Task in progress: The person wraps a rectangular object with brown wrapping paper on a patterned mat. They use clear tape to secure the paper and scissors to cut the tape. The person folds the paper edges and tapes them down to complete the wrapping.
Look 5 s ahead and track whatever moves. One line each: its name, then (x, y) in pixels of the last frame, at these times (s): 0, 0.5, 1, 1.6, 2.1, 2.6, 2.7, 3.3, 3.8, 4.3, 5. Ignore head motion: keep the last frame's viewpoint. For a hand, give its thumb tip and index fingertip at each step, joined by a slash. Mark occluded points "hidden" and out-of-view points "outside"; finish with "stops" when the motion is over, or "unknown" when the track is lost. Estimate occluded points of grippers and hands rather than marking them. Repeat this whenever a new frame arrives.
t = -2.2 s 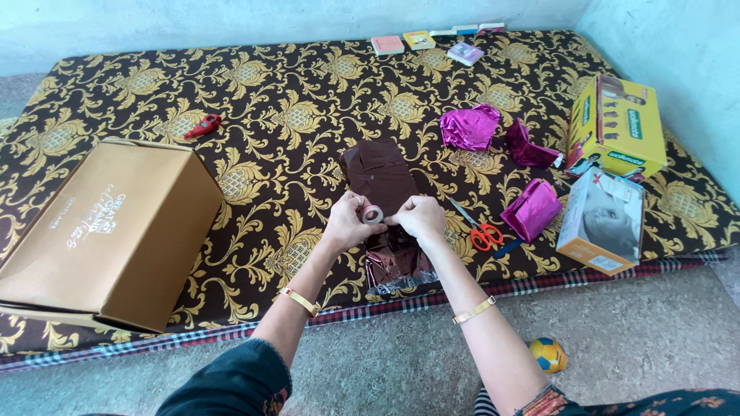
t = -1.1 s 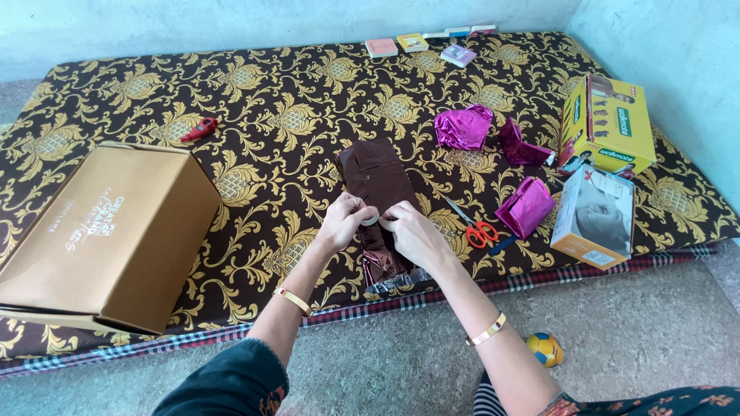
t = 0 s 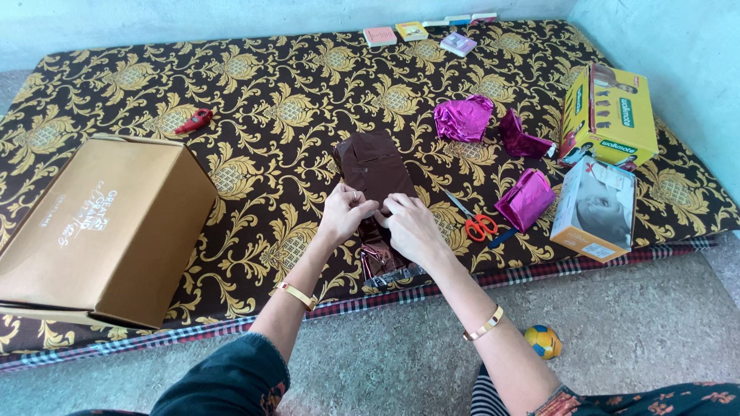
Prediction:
orange-handled scissors: (474, 221) (474, 221) (474, 221) (474, 221) (467, 212) (470, 215) (469, 216) (431, 194) (404, 234) (393, 238) (388, 233)
left hand: (375, 205)/(364, 210) (372, 204)/(357, 212) (369, 206)/(354, 211) (371, 204)/(352, 213) (371, 203)/(354, 214) (368, 200)/(349, 212) (368, 200)/(348, 212) (367, 199)/(352, 208) stops
right hand: (397, 225)/(385, 219) (403, 227)/(378, 217) (396, 230)/(381, 222) (394, 228)/(377, 216) (464, 224)/(466, 210) (470, 233)/(483, 218) (472, 233)/(482, 220) (429, 199)/(427, 211) (410, 230)/(410, 248) (397, 233)/(394, 254) (390, 231)/(388, 252)

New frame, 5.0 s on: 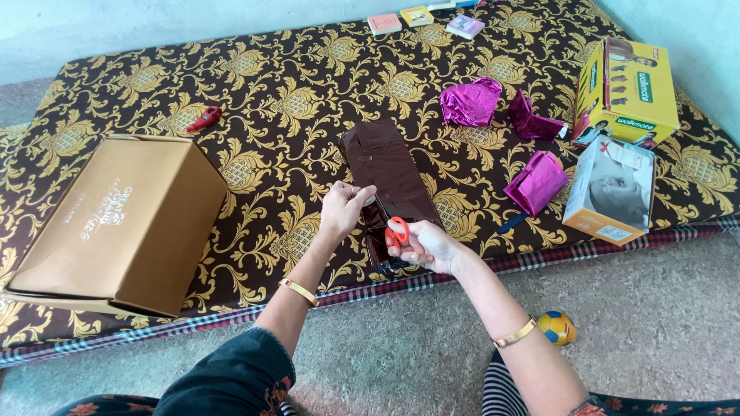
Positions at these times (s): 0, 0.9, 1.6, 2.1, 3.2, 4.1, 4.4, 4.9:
roll of clear tape: (367, 199) (362, 199) (353, 192) stops
orange-handled scissors: (392, 224) (395, 223) (475, 210) (473, 205) stops
left hand: (372, 189)/(360, 200) (360, 182)/(358, 200) (375, 198)/(352, 195) stops
right hand: (395, 222)/(393, 243) (401, 217)/(398, 242) (477, 221)/(496, 212) (407, 199)/(401, 183) (401, 225)/(378, 202) (388, 208)/(390, 182) (370, 208)/(376, 183) (377, 200)/(389, 176)

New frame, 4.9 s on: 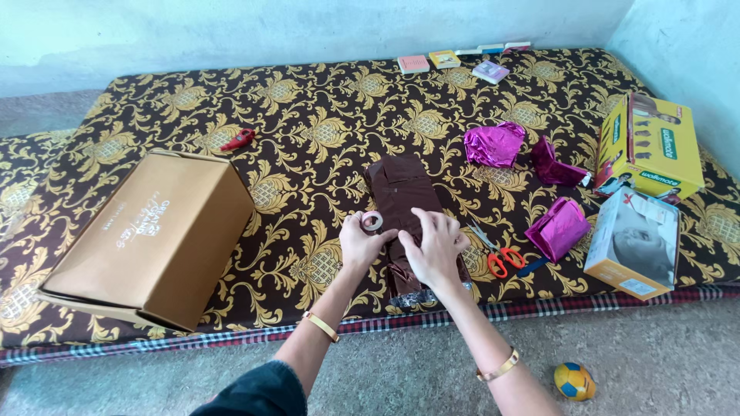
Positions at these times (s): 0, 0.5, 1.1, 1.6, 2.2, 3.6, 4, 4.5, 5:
box wrapped in brown foil paper: (410, 224) (407, 224) (415, 227) (418, 228) (419, 229) (399, 230) (396, 227) (405, 222) (404, 220)
roll of clear tape: (371, 222) (399, 217) (442, 208) (481, 230) (479, 246) stops
left hand: (394, 232)/(371, 223) (391, 206)/(400, 221) (397, 203)/(398, 206) (409, 217)/(405, 214) (409, 219)/(404, 214) (388, 224)/(356, 199) (404, 283)/(390, 217) (369, 242)/(389, 205) (382, 253)/(398, 222)
right hand: (401, 234)/(414, 211) (401, 224)/(404, 209) (442, 217)/(446, 208) (478, 245)/(479, 237) (480, 261)/(480, 250) (430, 237)/(445, 237) (449, 257)/(423, 218) (426, 262)/(419, 235) (430, 252)/(429, 237)

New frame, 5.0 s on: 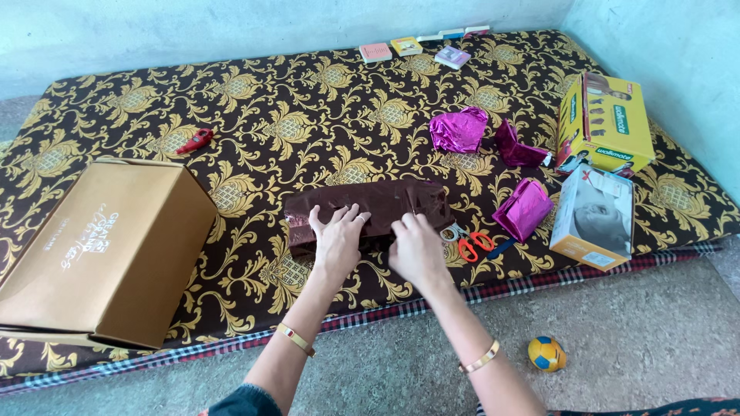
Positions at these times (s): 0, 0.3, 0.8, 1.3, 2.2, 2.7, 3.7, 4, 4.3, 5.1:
box wrapped in brown foil paper: (370, 214) (378, 223) (378, 227) (384, 228) (409, 193) (406, 204) (403, 212) (423, 212) (429, 222) (424, 216)
left hand: (350, 248)/(364, 215) (356, 236)/(371, 217) (358, 218)/(322, 211) (372, 221)/(345, 203) (393, 192)/(373, 159) (385, 218)/(365, 187) (392, 203)/(364, 182) (411, 213)/(386, 181) (421, 216)/(394, 182) (408, 208)/(384, 178)
right hand: (398, 244)/(396, 228) (370, 258)/(378, 252) (407, 215)/(427, 193) (403, 229)/(424, 221) (415, 217)/(447, 187) (415, 236)/(441, 198) (377, 198)/(385, 170) (400, 185)/(401, 164) (411, 193)/(413, 171) (400, 197)/(402, 186)

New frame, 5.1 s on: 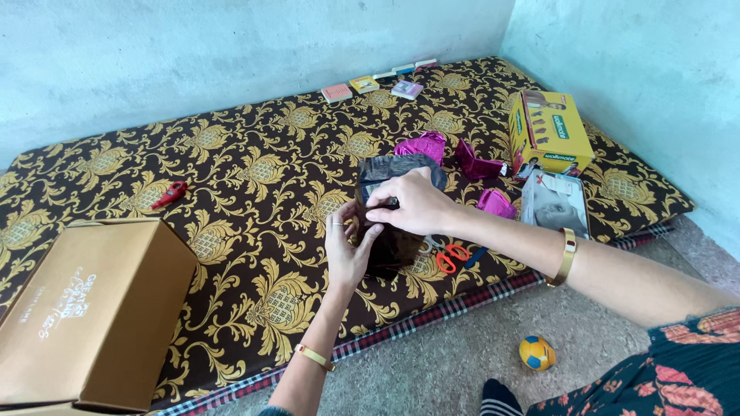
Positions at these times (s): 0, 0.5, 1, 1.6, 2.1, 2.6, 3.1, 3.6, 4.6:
left hand: (381, 226)/(354, 202) (369, 219)/(359, 204) (366, 213)/(360, 201) (363, 212)/(359, 204) (364, 209)/(359, 203) (367, 209)/(364, 205) (367, 207)/(364, 203) (367, 205)/(363, 203) (372, 209)/(362, 197)
right hand: (370, 217)/(371, 206) (368, 204)/(367, 195) (369, 201)/(369, 193) (421, 237)/(424, 132) (424, 233)/(423, 138) (422, 236)/(414, 137) (375, 213)/(367, 176) (365, 199)/(358, 168) (377, 192)/(361, 157)

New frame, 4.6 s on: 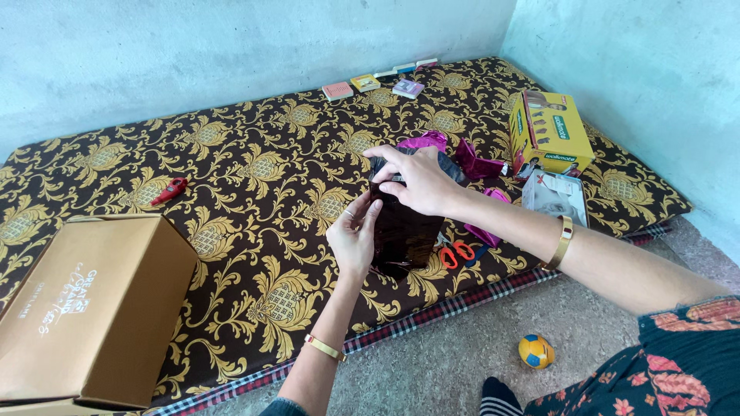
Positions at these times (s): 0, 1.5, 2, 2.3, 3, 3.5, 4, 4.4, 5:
right hand: (383, 188)/(367, 152) (372, 192)/(377, 187) stops

